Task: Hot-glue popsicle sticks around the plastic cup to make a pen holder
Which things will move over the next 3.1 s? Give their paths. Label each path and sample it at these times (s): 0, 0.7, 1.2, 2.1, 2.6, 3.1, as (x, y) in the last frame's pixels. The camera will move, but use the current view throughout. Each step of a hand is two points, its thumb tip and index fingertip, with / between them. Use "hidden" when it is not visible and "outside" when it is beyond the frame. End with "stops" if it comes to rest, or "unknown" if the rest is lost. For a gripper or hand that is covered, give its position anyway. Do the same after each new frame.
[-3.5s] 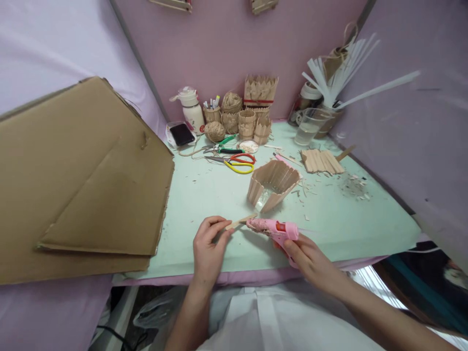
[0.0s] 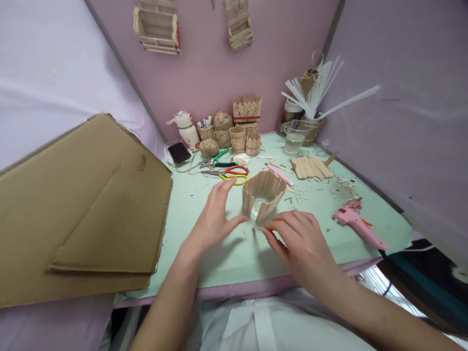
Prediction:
wooden popsicle stick: (257, 228) (264, 222) (260, 219) (259, 216) stops
left hand: (249, 217)/(244, 183) (259, 206)/(261, 206) (250, 208)/(262, 208) (251, 211)/(261, 209) (258, 212)/(260, 210) (258, 209)/(260, 210)
right hand: (266, 228)/(267, 234) (273, 219)/(274, 221) (267, 211)/(269, 213) (264, 207)/(268, 211) (265, 205)/(267, 207) (264, 204)/(267, 205)

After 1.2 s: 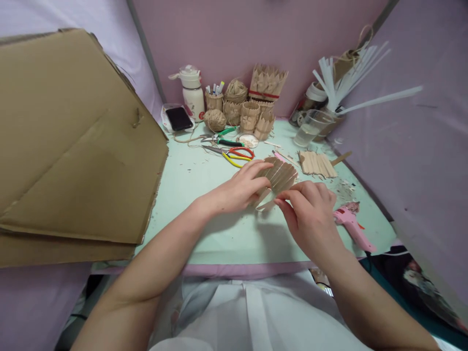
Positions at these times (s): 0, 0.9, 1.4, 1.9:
left hand: (255, 193)/(269, 194) (255, 196)/(268, 196) (263, 198)/(266, 196) (265, 196)/(267, 197)

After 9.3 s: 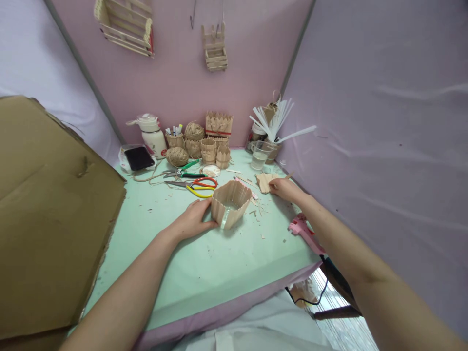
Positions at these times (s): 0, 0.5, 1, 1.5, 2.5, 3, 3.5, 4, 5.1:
wooden popsicle stick: hidden hidden hidden hidden (260, 183) (267, 175) (265, 192) (221, 212) (207, 219)
left hand: (219, 224)/(219, 204) (219, 224)/(218, 207) (219, 223)/(218, 208) (219, 224)/(218, 209) (219, 224)/(218, 210) (219, 224)/(219, 208) (211, 200)/(213, 193) (207, 196)/(210, 200) (195, 201)/(196, 200)
right hand: (272, 191)/(272, 192) (267, 193)/(269, 193) (271, 192)/(268, 193) (268, 191)/(265, 194) (270, 191)/(260, 183) (277, 176)/(271, 175) (293, 204)/(295, 198) (248, 233)/(237, 231) unknown

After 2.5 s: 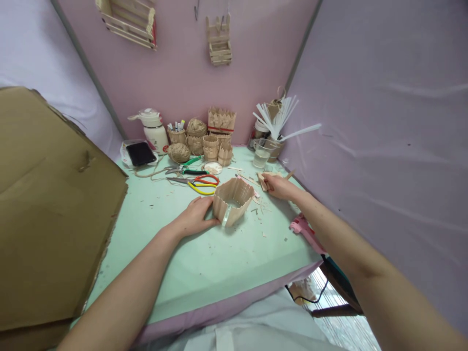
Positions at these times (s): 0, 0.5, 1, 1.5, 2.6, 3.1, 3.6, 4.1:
pink hot glue gun: (301, 227) (301, 227) (301, 227) (301, 227) hidden (298, 221) (274, 230) (256, 241)
wooden popsicle stick: (262, 181) (270, 173) (268, 190) (223, 209) (209, 216) (208, 212) (210, 226) (209, 239)
left hand: (220, 221)/(219, 208) (220, 221)/(220, 205) (213, 197)/(215, 190) (210, 193)/(212, 197) (198, 197)/(198, 197) (193, 202)/(194, 199) (196, 213)/(199, 210) (202, 221)/(205, 218)
right hand: (272, 189)/(262, 181) (279, 175)/(273, 173) (297, 202)/(299, 196) (250, 231)/(240, 228) unknown

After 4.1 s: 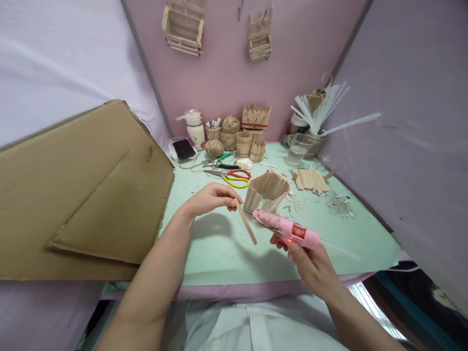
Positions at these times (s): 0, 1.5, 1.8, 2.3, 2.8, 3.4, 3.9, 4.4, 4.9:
pink hot glue gun: (291, 232) (287, 231) (286, 232) (286, 232) (286, 232) (280, 232) (315, 228) (344, 225) (345, 232)
wooden popsicle stick: (246, 222) (243, 216) (241, 212) (241, 215) (237, 208) (236, 208) (250, 219) (254, 215) (257, 212)
left hand: (240, 205)/(241, 204) (236, 200)/(237, 199) (233, 196)/(234, 197) (234, 198)/(235, 198) (228, 192)/(229, 192) (228, 192)/(229, 193) (244, 203)/(244, 203) (252, 206)/(253, 208) (258, 209)/(258, 212)
right hand: (285, 240)/(272, 238) (282, 239)/(281, 251) (282, 239)/(280, 253) (282, 240)/(281, 253) (282, 241)/(281, 254) (276, 240)/(260, 226) unknown

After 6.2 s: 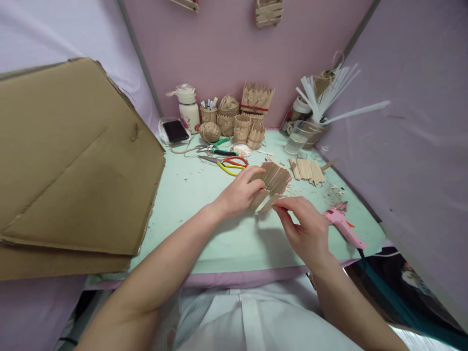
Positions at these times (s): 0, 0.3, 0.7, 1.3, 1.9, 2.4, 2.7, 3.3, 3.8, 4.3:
left hand: (263, 189)/(264, 192) (263, 188)/(264, 192) (262, 189)/(263, 192) (259, 203)/(265, 193) (263, 201)/(265, 194) (263, 201)/(265, 194) (261, 201)/(266, 190) (262, 201)/(266, 190) (261, 210)/(254, 166) (264, 208)/(264, 174)
right hand: (279, 207)/(272, 208) (273, 206)/(269, 206) (272, 204)/(269, 204) (270, 200)/(268, 194) (271, 199)/(268, 192) (270, 198)/(269, 192) (271, 199)/(270, 191) (272, 198)/(268, 191) (261, 207)/(295, 171) (264, 200)/(293, 168)

